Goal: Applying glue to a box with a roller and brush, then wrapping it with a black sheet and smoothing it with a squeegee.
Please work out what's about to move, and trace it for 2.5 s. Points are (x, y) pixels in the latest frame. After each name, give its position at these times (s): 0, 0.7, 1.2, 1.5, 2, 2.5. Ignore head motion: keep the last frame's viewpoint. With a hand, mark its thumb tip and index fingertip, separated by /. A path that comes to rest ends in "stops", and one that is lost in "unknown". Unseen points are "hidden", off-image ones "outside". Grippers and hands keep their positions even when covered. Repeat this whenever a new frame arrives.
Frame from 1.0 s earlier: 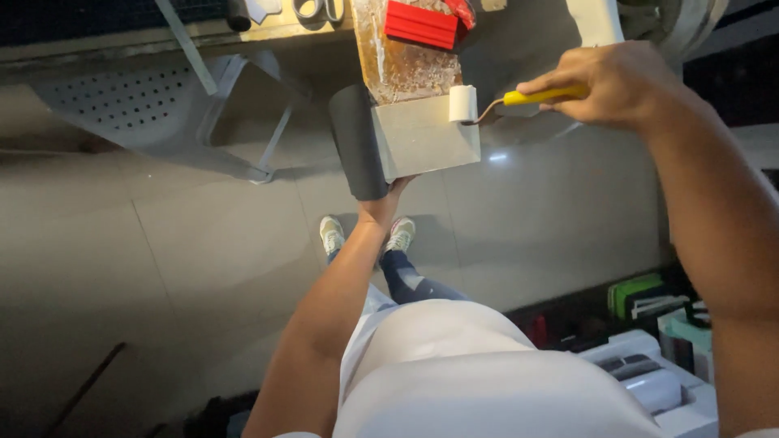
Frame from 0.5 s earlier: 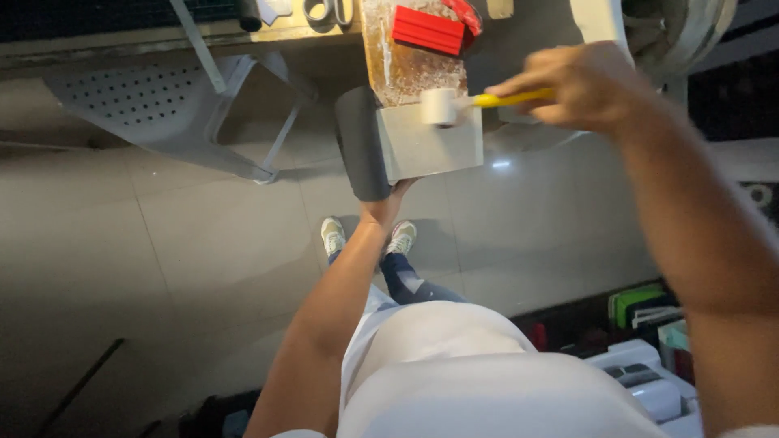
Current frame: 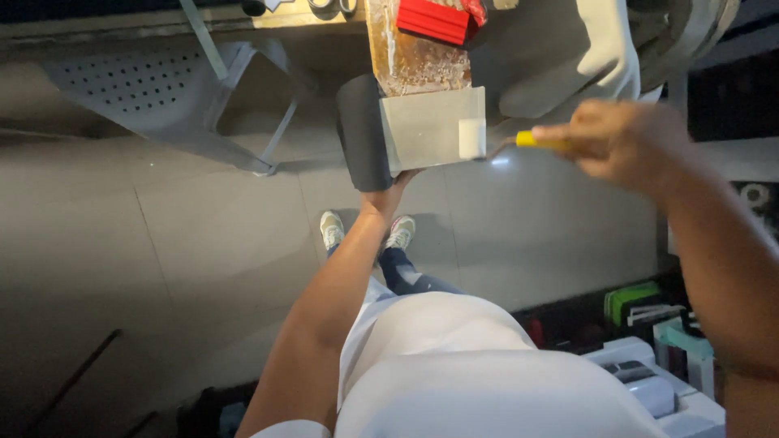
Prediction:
small paint roller with yellow handle: (521, 140) (447, 165) (483, 165) (486, 162) (540, 162) (464, 64)
right hand: (567, 147)/(538, 125) (481, 174)/(460, 165) (507, 175)/(486, 163) (516, 173)/(497, 159) (566, 174)/(551, 151) (488, 84)/(479, 48)

